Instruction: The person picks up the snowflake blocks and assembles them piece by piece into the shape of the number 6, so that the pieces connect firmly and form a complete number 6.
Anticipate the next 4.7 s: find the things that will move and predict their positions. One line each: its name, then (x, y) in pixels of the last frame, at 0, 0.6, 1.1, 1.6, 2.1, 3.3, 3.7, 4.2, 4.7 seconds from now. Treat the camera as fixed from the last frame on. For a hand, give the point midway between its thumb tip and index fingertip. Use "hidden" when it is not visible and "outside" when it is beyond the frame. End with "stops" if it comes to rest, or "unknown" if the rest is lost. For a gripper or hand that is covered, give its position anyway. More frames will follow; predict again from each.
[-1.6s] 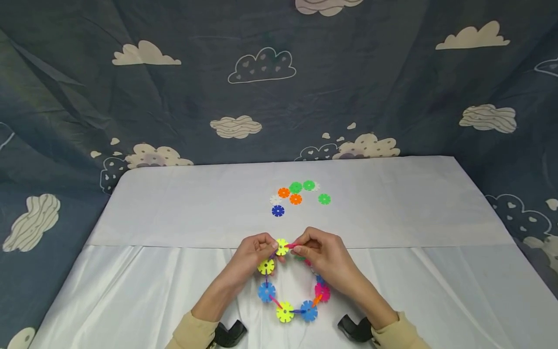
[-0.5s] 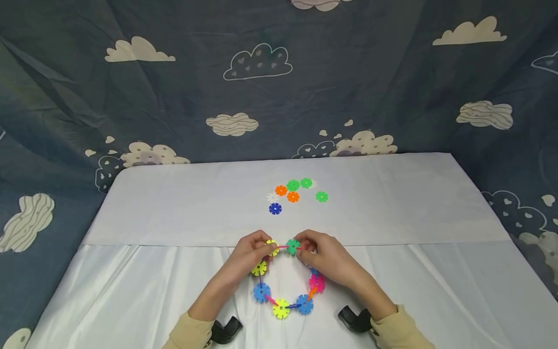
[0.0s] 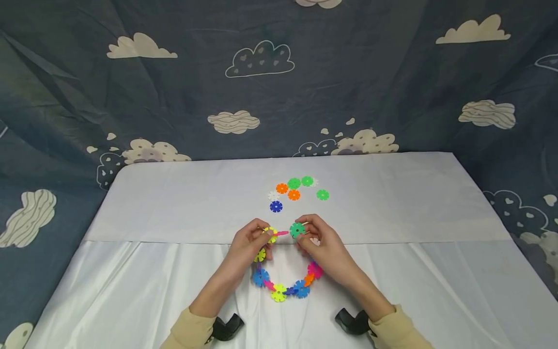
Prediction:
green snowflake block: (323, 195) (323, 195) (323, 195) (323, 195) (323, 195) (325, 199) (330, 208) (310, 227) (301, 236)
left hand: (281, 231) (281, 233) (280, 233) (281, 234) (283, 231) (288, 237) (290, 237) (294, 241) (295, 243)
right hand: (304, 230) (300, 232) (300, 229) (301, 232) (304, 228) (334, 198) (338, 204) (320, 222) (312, 230)

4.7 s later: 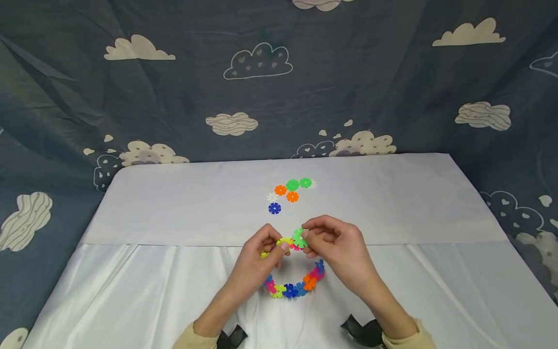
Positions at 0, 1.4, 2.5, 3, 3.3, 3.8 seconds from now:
green snowflake block: (300, 238) (288, 233) (285, 232) (287, 235) (288, 236) (291, 238)
orange snowflake block: (292, 197) (292, 197) (295, 200) (310, 212) (315, 218) (312, 229)
left hand: (294, 245) (288, 240) (284, 240) (286, 242) (287, 243) (291, 245)
right hand: (311, 232) (316, 220) (300, 201) (314, 215) (319, 216) (318, 224)

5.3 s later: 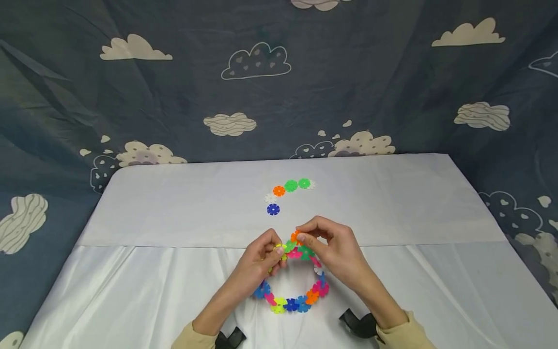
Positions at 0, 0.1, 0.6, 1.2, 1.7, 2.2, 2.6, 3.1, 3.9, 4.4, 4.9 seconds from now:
green snowflake block: (290, 246) (290, 246) (286, 245) (280, 246) (278, 248) (275, 248) (275, 249) (276, 251) (276, 255) (276, 254) (272, 253)
orange snowflake block: (296, 238) (296, 236) (291, 235) (284, 236) (283, 237) (280, 236) (281, 237) (282, 239) (285, 243) (284, 245) (279, 243)
green snowflake block: (304, 183) (304, 183) (304, 183) (304, 183) (304, 183) (309, 191) (308, 215) (295, 228) (290, 236) (287, 238) (283, 232)
left hand: (291, 250) (290, 248) (294, 238) (290, 239) (289, 240) (286, 238) (287, 239) (288, 241) (292, 243) (290, 242) (284, 242)
right hand: (304, 235) (303, 233) (300, 231) (325, 187) (312, 182) (316, 191) (316, 213) (305, 227) (299, 235) (296, 238) (300, 218)

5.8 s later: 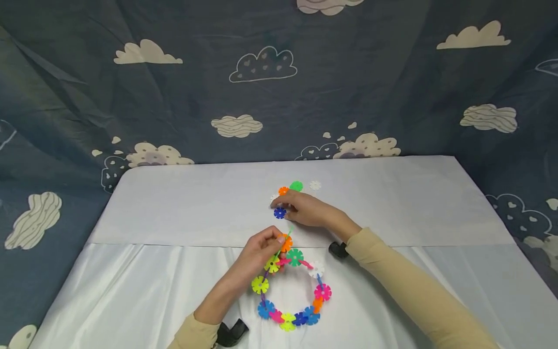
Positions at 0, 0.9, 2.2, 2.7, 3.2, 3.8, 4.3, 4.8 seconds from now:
green snowflake block: (278, 254) (280, 256) (285, 263) (282, 258) stops
orange snowflake block: (285, 243) (288, 245) (293, 254) (289, 247) stops
green snowflake block: (290, 232) (293, 234) (299, 244) (293, 237) stops
dark blue snowflake block: (280, 212) (303, 220) (306, 235) (301, 226) stops
white snowflake block: (316, 185) (316, 185) (316, 185) (316, 185) (316, 185) (317, 186) (325, 200) (336, 218)
left hand: (293, 241) (296, 244) (301, 252) (297, 245) stops
right hand: (287, 213) (311, 217) (311, 232) (314, 221) (325, 190) (324, 187) (330, 200) (338, 216)

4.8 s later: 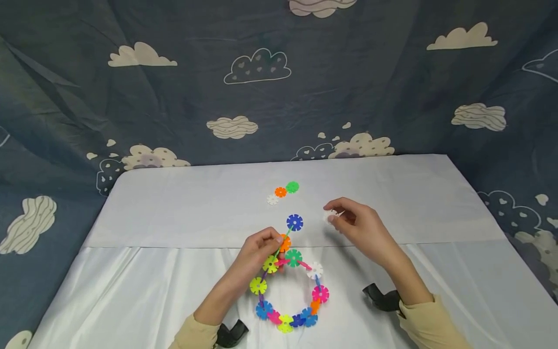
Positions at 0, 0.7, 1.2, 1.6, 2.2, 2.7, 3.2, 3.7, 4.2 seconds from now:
green snowflake block: (277, 254) (276, 257) (273, 261) (269, 265) (268, 266) (269, 263) (273, 261) (270, 267) (271, 266)
orange snowflake block: (284, 243) (282, 246) (278, 249) (274, 253) (275, 255) (272, 251) (273, 249) (270, 254) (271, 253)
green snowflake block: (289, 233) (285, 233) (282, 237) (279, 242) (279, 244) (275, 238) (273, 235) (271, 242) (271, 241)
dark blue snowflake block: (295, 222) (289, 223) (286, 225) (284, 229) (284, 232) (278, 226) (273, 225) (271, 229) (272, 229)
white snowflake block: (330, 216) (309, 220) (300, 223) (295, 226) (296, 228) (287, 220) (281, 218) stops
green snowflake block: (293, 186) (293, 186) (293, 186) (293, 186) (293, 186) (293, 186) (293, 186) (293, 186) (305, 184)
left hand: (291, 243) (289, 234) (290, 229) (289, 237) (292, 235) (285, 231) stops
right hand: (333, 215) (313, 219) (308, 223) (304, 226) (304, 230) (314, 215) (308, 194) (301, 186) (310, 185)

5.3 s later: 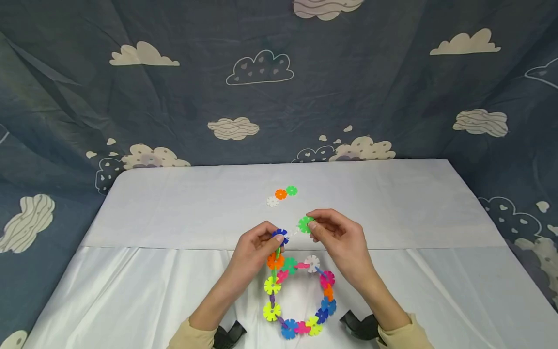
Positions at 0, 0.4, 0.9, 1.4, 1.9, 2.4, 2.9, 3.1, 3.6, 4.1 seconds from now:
green snowflake block: (274, 273) (275, 274) (274, 274) (273, 276) (266, 277) (263, 277) (261, 282) (261, 282) (262, 280) (264, 277)
orange snowflake block: (276, 261) (276, 261) (276, 261) (275, 264) (266, 264) (262, 265) (259, 270) (259, 269) (260, 267) (262, 264)
green snowflake block: (278, 250) (279, 251) (279, 251) (276, 253) (267, 251) (263, 251) (259, 257) (259, 256) (258, 254) (259, 252)
dark blue snowflake block: (280, 238) (281, 237) (281, 238) (278, 239) (269, 241) (266, 242) (260, 248) (260, 248) stops
white snowflake block: (292, 233) (292, 230) (293, 231) (290, 236) (274, 231) (271, 232) (267, 238) (267, 237) (266, 236) (264, 233)
green snowflake block: (306, 224) (306, 223) (304, 224) (299, 228) (282, 223) (281, 226) (276, 230) (276, 229) (274, 226) (271, 222)
green snowflake block: (291, 191) (291, 191) (291, 191) (291, 191) (291, 191) (291, 191) (292, 190) (295, 191) (305, 199) (313, 210)
left hand: (292, 238) (291, 238) (291, 239) (290, 240) (280, 228) (281, 227) (278, 230) (277, 230) (279, 229) (276, 225)
right hand: (317, 222) (317, 220) (315, 221) (310, 225) (316, 214) (306, 190) (296, 192) (298, 194) (308, 202) (317, 212)

